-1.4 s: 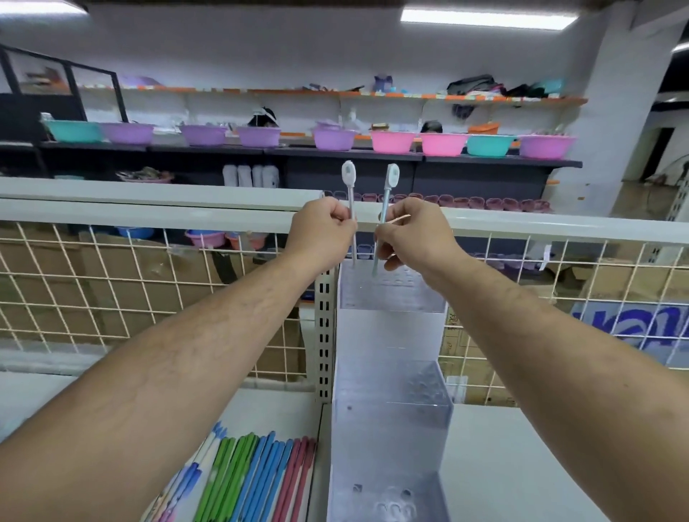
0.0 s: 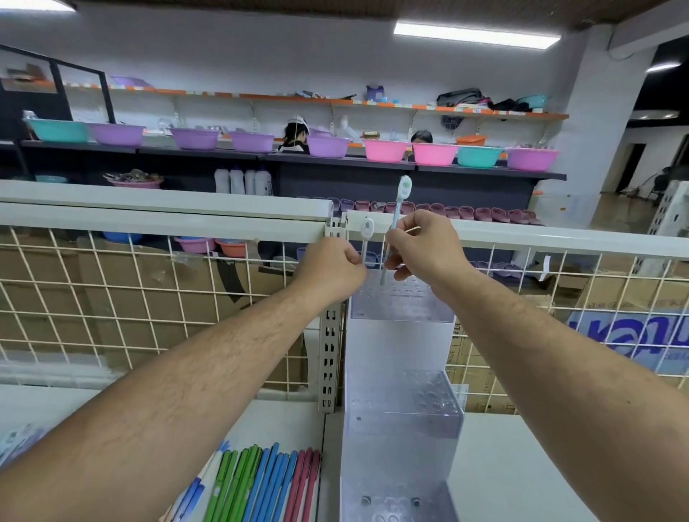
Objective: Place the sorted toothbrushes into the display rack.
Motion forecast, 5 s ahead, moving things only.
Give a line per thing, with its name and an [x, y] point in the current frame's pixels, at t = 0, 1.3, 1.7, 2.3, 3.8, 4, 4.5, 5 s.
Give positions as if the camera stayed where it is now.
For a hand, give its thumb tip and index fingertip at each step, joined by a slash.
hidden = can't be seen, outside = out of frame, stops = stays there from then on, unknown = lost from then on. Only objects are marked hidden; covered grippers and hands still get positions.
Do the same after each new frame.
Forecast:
pale blue toothbrush with green-centered head: [394, 228] [372, 254] stops
left hand: [359, 268]/[362, 270] [320, 277]/[327, 279] [320, 279]/[326, 282] [290, 314]/[288, 312] outside outside outside outside
right hand: [392, 234]/[393, 237] [373, 264]/[375, 270] [373, 268]/[380, 275] [312, 305]/[320, 292] outside/[2, 462] outside outside outside

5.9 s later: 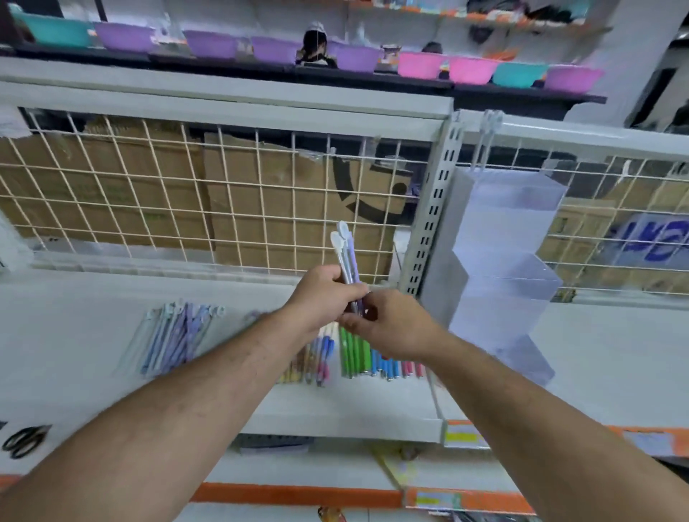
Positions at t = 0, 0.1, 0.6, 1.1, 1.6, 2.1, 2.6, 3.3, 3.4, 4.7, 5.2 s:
white toothbrush: [344, 269] [381, 267] [478, 230] [508, 219] [528, 173] [519, 124] [503, 145] hidden hidden [499, 150] [499, 150]
light blue toothbrush: [350, 267] [385, 263] [479, 226] [493, 213] [482, 185] [468, 169] [469, 168] [497, 166] [503, 167] [535, 122] [508, 152]
purple toothbrush: [354, 271] [391, 267] [495, 235] [507, 221] [496, 192] [478, 174] [478, 174] [505, 176] [509, 178] [488, 171] [487, 170]
left hand: [364, 288]/[359, 288] [397, 280]/[394, 284] [485, 241]/[484, 250] [490, 226]/[499, 231] [490, 192]/[485, 207] [471, 183]/[466, 193] [472, 180]/[470, 189] [496, 178]/[508, 184] [498, 181]/[512, 186] [487, 172]/[478, 191] [487, 172]/[475, 191]
right hand: [341, 314]/[357, 328] [376, 310]/[395, 318] [490, 265]/[491, 289] [509, 206]/[506, 223] [527, 167]/[528, 171] [522, 120]/[521, 124] [503, 141]/[506, 144] [502, 159]/[506, 168] [502, 159]/[513, 165] [524, 115]/[531, 123] [501, 157]/[509, 165]

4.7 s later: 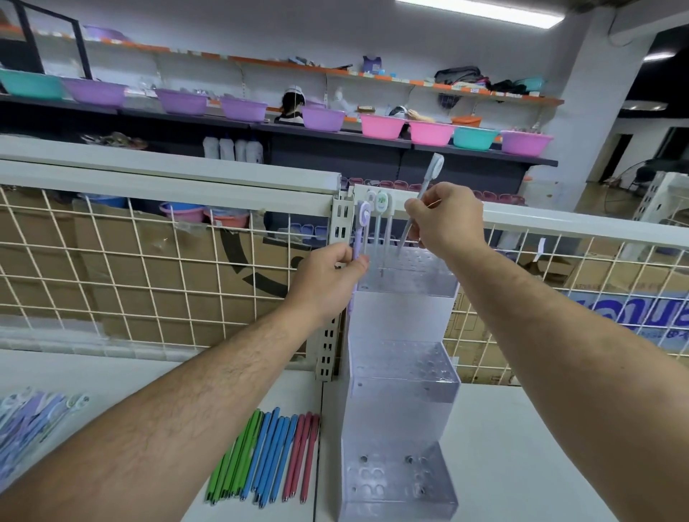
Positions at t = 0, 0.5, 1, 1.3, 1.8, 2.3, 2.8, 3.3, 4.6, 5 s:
light blue toothbrush: [419, 202] [401, 230] stops
purple toothbrush: [357, 257] [357, 256] [361, 246] [398, 251] [449, 203] [417, 223] [414, 235] stops
left hand: [364, 256]/[358, 275] [365, 255]/[353, 276] [364, 242]/[374, 259] [398, 254]/[404, 273] [376, 264]/[387, 268] [372, 267]/[385, 266] [372, 267]/[385, 264] [361, 301]/[364, 289] outside outside
right hand: [409, 195]/[413, 204] [396, 234]/[404, 244] [381, 234]/[388, 247] [396, 239]/[401, 252] [449, 192]/[441, 199] [418, 217]/[412, 226] [423, 247]/[421, 251] [383, 305]/[381, 294] [16, 448]/[24, 441] [6, 440]/[13, 439]

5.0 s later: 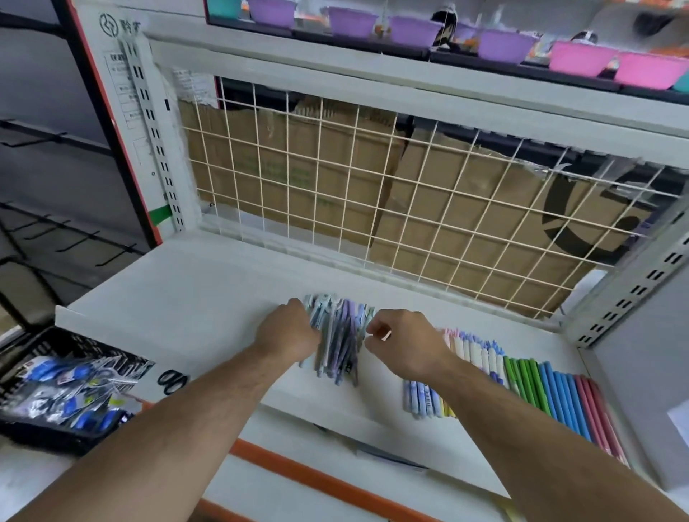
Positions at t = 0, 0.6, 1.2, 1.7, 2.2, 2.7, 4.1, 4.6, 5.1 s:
mint green toothbrush: hidden hidden [319, 321] [429, 304] [635, 339] outside outside outside outside
mint green toothbrush: hidden hidden [315, 319] [424, 308] [610, 340] outside outside stops
mint green toothbrush: hidden hidden [310, 319] [416, 328] [615, 351] outside outside stops
left hand: [309, 329]/[297, 320] [315, 334]/[303, 337] [318, 313]/[310, 316] [425, 313]/[431, 317] [596, 345]/[624, 372] outside outside outside outside
right hand: [371, 335]/[370, 335] [372, 336]/[368, 338] [375, 337]/[373, 341] [428, 300]/[435, 317] [630, 332]/[626, 339] outside outside outside outside

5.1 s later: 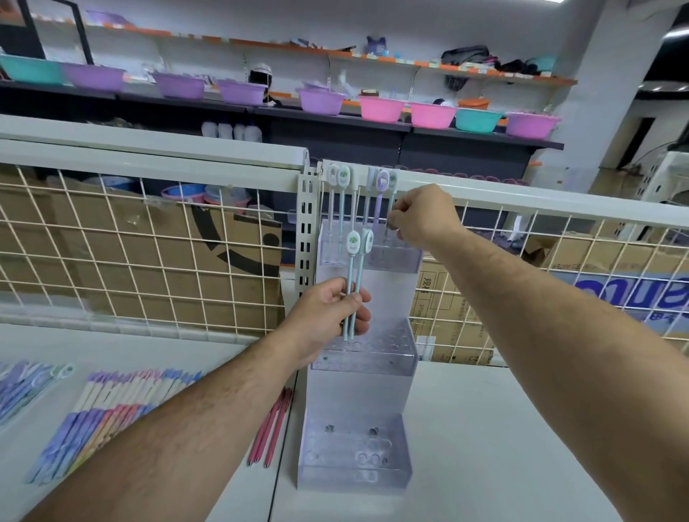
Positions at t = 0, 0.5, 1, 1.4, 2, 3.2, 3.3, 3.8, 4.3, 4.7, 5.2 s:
mint green toothbrush: [360, 283] [360, 282] [434, 177] [404, 203] [405, 210] stops
mint green toothbrush: [349, 284] [350, 284] [350, 284] [351, 281] [352, 278] [420, 203] [414, 213] stops
left hand: [356, 296]/[365, 300] [357, 296]/[369, 299] [355, 293]/[369, 297] [356, 288]/[373, 291] [357, 288]/[376, 288] [368, 325]/[366, 319] [367, 325]/[366, 318] [368, 325]/[366, 319] [353, 331]/[351, 317] [311, 364]/[314, 350] [198, 437]/[203, 410]
right hand: [396, 215]/[391, 226] [359, 275]/[371, 284] [435, 163]/[433, 173] [399, 193]/[403, 202] [386, 215]/[400, 229] [415, 194]/[418, 206] [414, 207]/[416, 219] [416, 239]/[421, 242] [390, 330]/[394, 313] [340, 367]/[347, 343] [217, 431]/[226, 400]

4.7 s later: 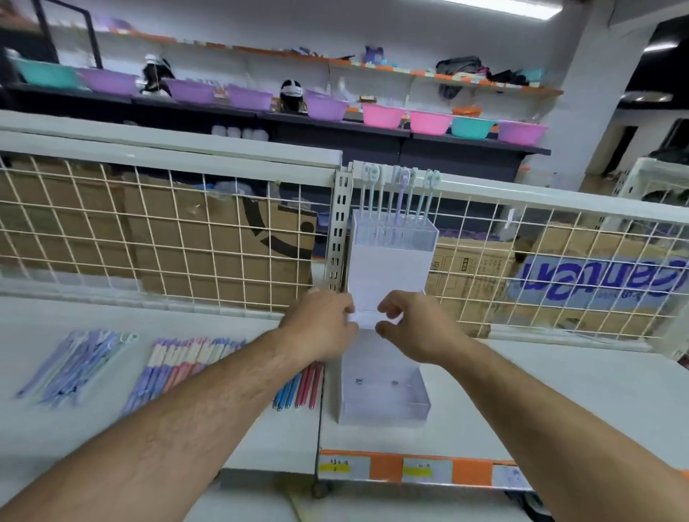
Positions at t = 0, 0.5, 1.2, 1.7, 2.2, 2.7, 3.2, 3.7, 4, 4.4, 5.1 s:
lavender toothbrush with white head: hidden hidden hidden hidden [29, 375] [65, 323] [144, 312] [280, 302] [339, 282] [368, 261] [386, 173]
small bunch of pale blue toothbrushes: hidden hidden hidden hidden [36, 366] [57, 319] [136, 313] [284, 305] [341, 286] [363, 276] [375, 262]
left hand: [354, 318]/[353, 310] [269, 372]/[268, 356] [42, 370]/[39, 376] [40, 370]/[33, 367] [26, 373]/[28, 373] [64, 319]/[60, 328] [143, 313]/[149, 320] [278, 308]/[286, 321] [335, 286]/[346, 299] [362, 274]/[369, 283] [369, 276]/[373, 282]
right hand: [377, 319]/[379, 304] [285, 367]/[286, 347] [80, 371]/[92, 356] [82, 349]/[87, 343] [82, 350]/[86, 345] [56, 348]/[63, 357] [133, 351]/[131, 358] [263, 342]/[280, 355] [329, 313]/[346, 326] [374, 246]/[378, 253] [392, 157]/[396, 161]

